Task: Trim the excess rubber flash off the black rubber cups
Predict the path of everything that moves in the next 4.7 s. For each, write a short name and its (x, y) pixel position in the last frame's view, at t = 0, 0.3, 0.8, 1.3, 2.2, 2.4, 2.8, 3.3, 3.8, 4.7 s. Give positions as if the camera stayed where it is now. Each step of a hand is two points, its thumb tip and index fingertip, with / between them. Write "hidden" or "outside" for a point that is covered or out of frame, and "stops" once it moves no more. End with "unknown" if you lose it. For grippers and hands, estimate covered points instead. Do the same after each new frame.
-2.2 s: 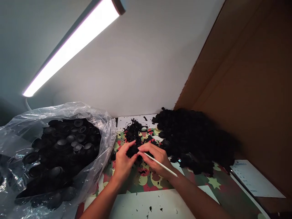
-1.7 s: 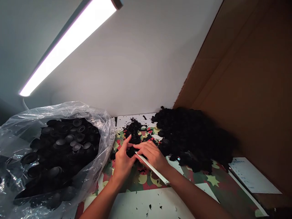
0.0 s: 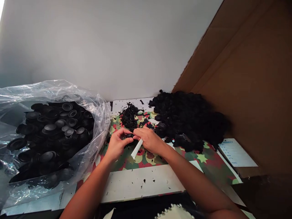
white trimming tool: (137, 148) (130, 157) (132, 177) (142, 138) (147, 129) (146, 127) (152, 127) (140, 146) (135, 138) (125, 152)
left hand: (135, 138)/(131, 135) (133, 133)/(128, 135) (128, 128)/(123, 133) (132, 132)/(127, 131) (133, 133)/(130, 125) (134, 135)/(131, 129) (132, 133)/(130, 127) (133, 137)/(128, 122) (135, 140)/(133, 133) (128, 128)/(127, 130)
right hand: (133, 135)/(137, 140) (132, 137)/(133, 143) (130, 148)/(133, 156) (136, 129)/(136, 132) (138, 128)/(139, 132) (134, 131)/(137, 136) (136, 131)/(138, 137) (134, 136)/(132, 137) (135, 133)/(133, 136) (131, 138)/(131, 143)

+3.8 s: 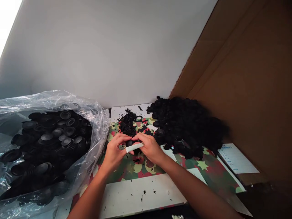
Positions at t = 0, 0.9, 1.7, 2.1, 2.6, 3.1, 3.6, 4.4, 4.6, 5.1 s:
white trimming tool: (135, 147) (124, 161) (129, 151) (139, 145) (130, 158) (146, 135) (153, 133) (150, 132) (149, 130) (136, 145)
black rubber cup: (129, 143) (126, 146) (125, 135) (129, 140) (130, 142) (130, 140) (131, 140) (125, 139) (126, 143) hidden
left hand: (135, 148)/(133, 141) (127, 136)/(126, 138) (123, 131)/(124, 129) (132, 139)/(128, 133) (126, 139)/(132, 134) (131, 142)/(129, 134) (131, 142)/(129, 135) (123, 136)/(129, 135) (120, 141)/(124, 137) (77, 138)/(76, 134)
right hand: (135, 141)/(132, 144) (130, 146)/(130, 151) (131, 143)/(133, 147) (134, 138)/(131, 138) (135, 140)/(133, 145) (138, 133)/(140, 138) (136, 139)/(135, 143) (143, 130)/(152, 137) (144, 130)/(149, 134) (136, 148)/(143, 148)

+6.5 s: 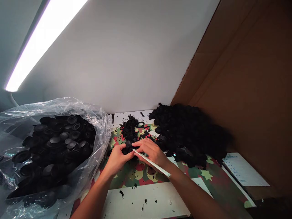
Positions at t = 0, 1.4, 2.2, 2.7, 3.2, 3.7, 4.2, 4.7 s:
white trimming tool: (151, 162) (149, 169) (164, 149) (139, 160) (148, 145) (136, 162) (133, 166) (139, 155)
black rubber cup: (128, 148) (126, 149) (129, 146) (133, 145) (127, 144) (131, 148) (131, 146) (131, 140)
left hand: (136, 152)/(135, 151) (132, 152)/(132, 151) (133, 149)/(133, 142) (134, 150)/(135, 139) (127, 145)/(132, 140) (130, 150)/(135, 148) (134, 138)/(134, 142) (129, 138)/(130, 133)
right hand: (136, 152)/(136, 155) (136, 152)/(134, 158) (146, 139)/(147, 143) (136, 146)/(135, 147) (141, 139)/(138, 140) (133, 150)/(136, 153) (134, 148)/(136, 155) (139, 144)/(141, 149)

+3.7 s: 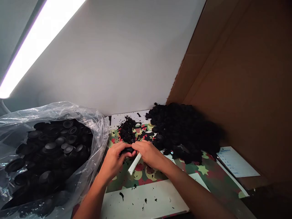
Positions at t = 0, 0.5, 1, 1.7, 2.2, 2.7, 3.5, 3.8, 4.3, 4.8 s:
white trimming tool: (135, 163) (131, 167) (138, 156) (142, 151) (147, 153) (147, 151) (157, 162) (155, 162) (157, 156) (157, 153)
black rubber cup: (129, 150) (128, 147) (126, 141) (131, 145) (131, 146) (130, 146) (128, 149) (128, 149) (130, 148) (130, 145)
left hand: (128, 151)/(133, 149) (131, 139)/(131, 143) (126, 139)/(127, 135) (135, 148)/(134, 141) (133, 148)/(131, 142) (133, 148)/(131, 142) (136, 149)/(134, 144) (136, 149)/(134, 143) (135, 149)/(133, 143) (133, 146)/(126, 144)
right hand: (132, 151)/(134, 154) (132, 149)/(134, 156) (137, 145)/(139, 149) (136, 144)/(140, 150) (137, 144)/(141, 152) (136, 143)/(140, 151) (135, 151)/(138, 155) (134, 151)/(136, 155) (138, 142)/(138, 148) (137, 145)/(138, 148)

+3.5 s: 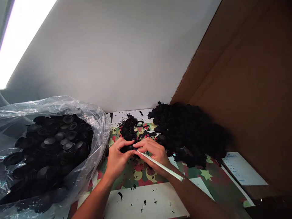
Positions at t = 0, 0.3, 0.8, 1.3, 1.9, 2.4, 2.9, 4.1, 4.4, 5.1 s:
white trimming tool: (160, 165) (158, 165) (160, 159) (159, 154) (157, 157) (166, 140) (164, 157) (162, 139) (167, 150) (157, 157)
black rubber cup: (129, 148) (129, 149) (131, 147) (131, 145) (131, 146) (127, 144) (132, 142) (130, 144) (132, 144) (131, 146)
left hand: (137, 149)/(135, 143) (138, 149)/(135, 143) (137, 149)/(134, 142) (134, 146)/(127, 143) (134, 146)/(131, 148) (129, 147)/(124, 144) (131, 145)/(128, 137) (133, 147)/(131, 139) (134, 146)/(132, 141) (132, 147)/(131, 143)
right hand: (136, 151)/(139, 155) (136, 151)/(137, 155) (140, 142)/(139, 148) (139, 145)/(140, 149) (138, 145)/(139, 150) (151, 132)/(150, 136) (143, 144)/(145, 151) (150, 131)/(149, 135) (145, 140)/(147, 146) (139, 146)/(138, 150)

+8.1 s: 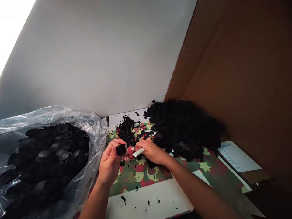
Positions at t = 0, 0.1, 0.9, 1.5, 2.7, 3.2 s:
white trimming tool: (139, 152) (139, 152) (143, 154) (144, 148) (155, 159) (155, 163)
black rubber cup: (121, 150) (122, 147) (133, 151) (132, 149) (129, 154) (127, 155)
left hand: (114, 146)/(119, 152) (118, 145)/(122, 150) (132, 151)/(128, 152) (137, 153)/(134, 141) (135, 154)/(131, 155) (136, 155)/(131, 157)
right hand: (135, 144)/(138, 152) (134, 145)/(136, 153) (135, 147)/(131, 147) (131, 149)/(136, 154) (134, 156)/(137, 159) (134, 158)/(134, 162)

